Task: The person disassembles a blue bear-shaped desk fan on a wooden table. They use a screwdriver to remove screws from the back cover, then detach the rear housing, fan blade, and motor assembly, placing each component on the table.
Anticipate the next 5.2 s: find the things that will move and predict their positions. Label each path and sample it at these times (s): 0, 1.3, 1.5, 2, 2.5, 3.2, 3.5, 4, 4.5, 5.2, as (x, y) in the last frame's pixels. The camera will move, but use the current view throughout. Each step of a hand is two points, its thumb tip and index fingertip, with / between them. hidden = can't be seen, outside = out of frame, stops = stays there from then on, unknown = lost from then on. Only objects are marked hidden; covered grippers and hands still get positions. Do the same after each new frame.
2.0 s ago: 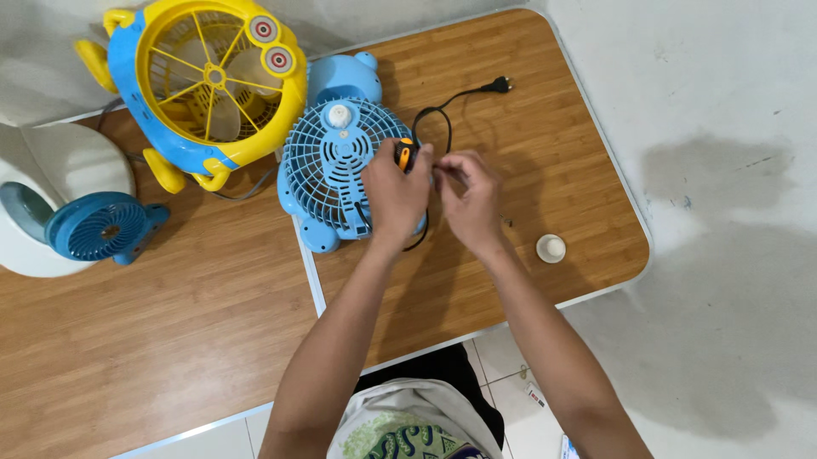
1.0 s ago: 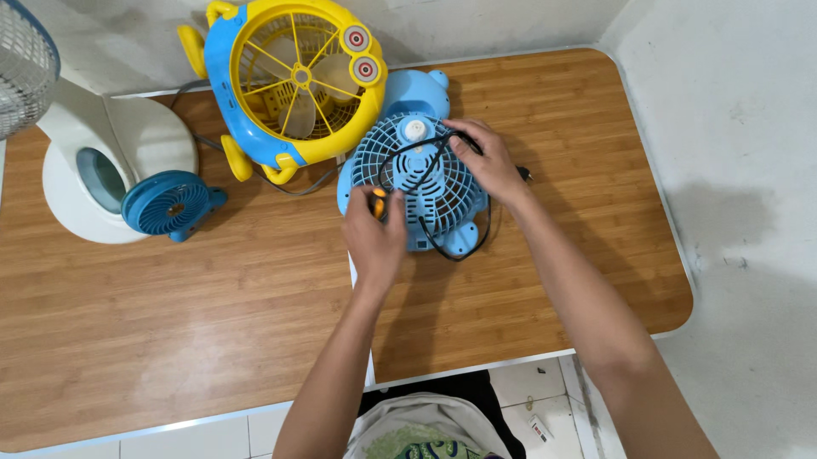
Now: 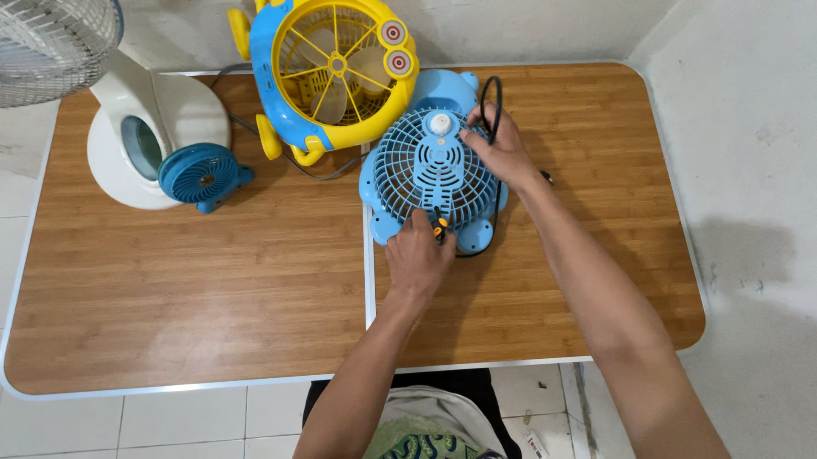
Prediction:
light blue bear-shaped desk fan: (435, 163) (412, 192) (414, 196) (414, 195) (401, 194) (401, 178) stops
orange and black screwdriver: (439, 227) (344, 211) (343, 213) (341, 211) (346, 200) (345, 221) (338, 230) (343, 236) (344, 236) (352, 238)
black power cord with plug: (492, 121) (470, 195) (492, 179) (506, 168) (466, 148) (447, 158) stops
left hand: (451, 236)/(427, 228) (350, 219)/(340, 206) (346, 219)/(337, 205) (351, 219)/(341, 195) (355, 206)/(344, 186) (353, 233)/(344, 206) (344, 243)/(336, 215) (347, 247)/(342, 224) (348, 247)/(344, 224) (347, 251)/(353, 224)
right hand: (462, 134)/(472, 126) (446, 186)/(458, 191) (470, 179)/(471, 187) (488, 171)/(539, 139) (450, 123)/(487, 87) (359, 223)/(354, 207) (350, 240)/(350, 227) (349, 240)/(352, 233) (350, 241)/(354, 234) (348, 245)/(359, 236)

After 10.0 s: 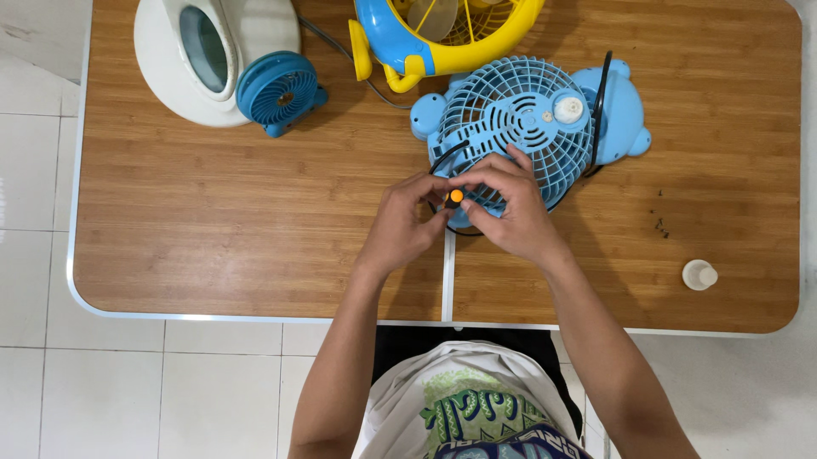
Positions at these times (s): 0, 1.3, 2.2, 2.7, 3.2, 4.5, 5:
orange and black screwdriver: (454, 199) (452, 200) (484, 204) (480, 208) stops
left hand: (452, 213)/(455, 189) (452, 214)/(450, 182) (479, 219)/(483, 193) (477, 221)/(481, 197) (478, 221)/(481, 200) (487, 220)/(476, 200) (482, 227)/(478, 206)
right hand: (464, 207)/(453, 190) (457, 212)/(449, 195) (485, 210)/(486, 192) (475, 217)/(486, 203) (480, 217)/(481, 205) (480, 217)/(484, 205) (474, 226)/(492, 205)

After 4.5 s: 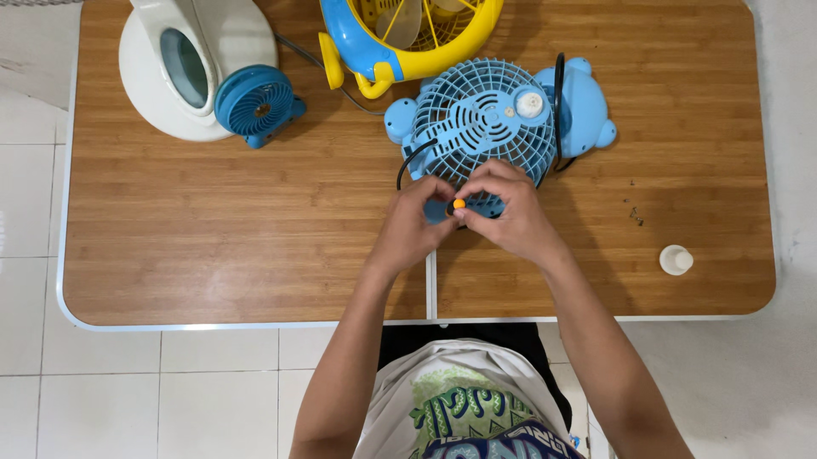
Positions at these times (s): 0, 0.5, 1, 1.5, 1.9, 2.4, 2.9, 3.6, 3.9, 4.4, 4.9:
right hand: (457, 214)/(459, 202) (452, 223)/(467, 201) (458, 217)/(447, 202) (462, 214)/(453, 201) (449, 223)/(466, 201) (456, 222)/(462, 200) (459, 219)/(456, 199) (455, 218)/(461, 197) (459, 213)/(461, 197) (459, 215)/(461, 197) (472, 210)/(464, 178)

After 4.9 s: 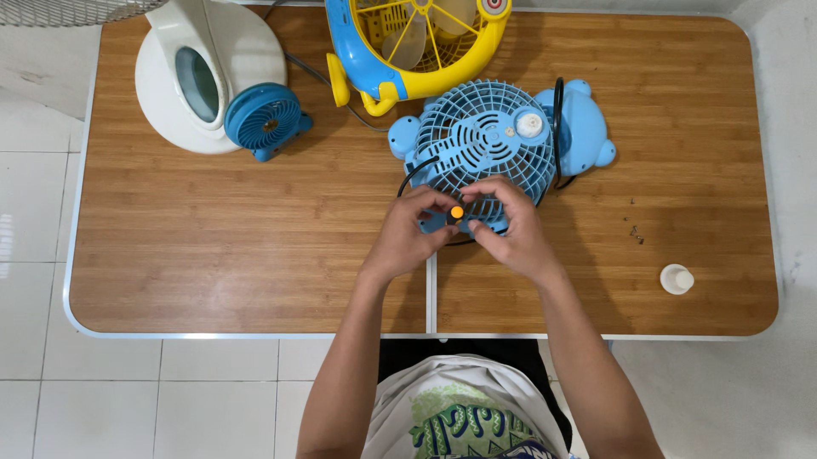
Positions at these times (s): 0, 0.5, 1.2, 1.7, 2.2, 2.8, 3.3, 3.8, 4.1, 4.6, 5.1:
right hand: (473, 225)/(465, 194) (455, 229)/(459, 209) (462, 226)/(460, 207) (460, 225)/(446, 208) (456, 225)/(455, 210) (454, 226)/(457, 211) (450, 230)/(460, 213) (455, 228)/(459, 208) (454, 224)/(458, 209) (452, 227)/(459, 212) (460, 225)/(454, 207)

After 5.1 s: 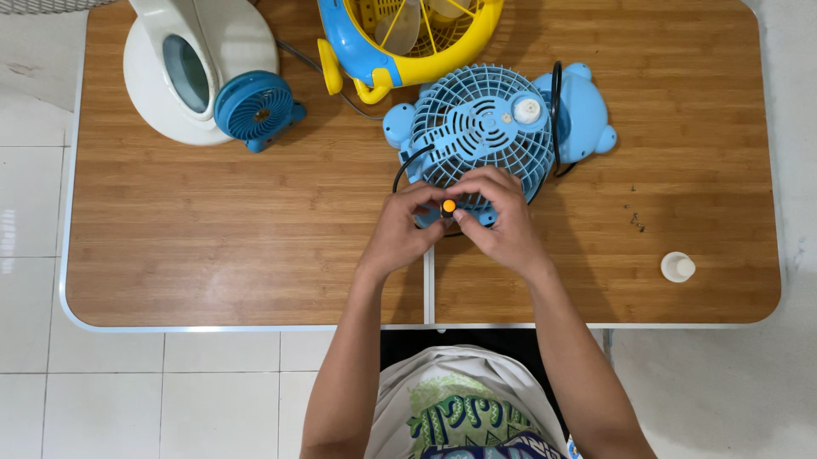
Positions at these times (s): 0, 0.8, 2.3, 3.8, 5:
orange and black screwdriver: (448, 208) (456, 208) (488, 211) (688, 192) (664, 206)
left hand: (447, 220)/(454, 199) (455, 222)/(463, 199) (493, 220)/(494, 197) (652, 229)/(671, 196) (570, 177)/(579, 121)
right hand: (457, 217)/(451, 198) (512, 209)/(509, 206) (503, 225)/(506, 221) (689, 216)/(691, 216) (589, 149)/(623, 141)

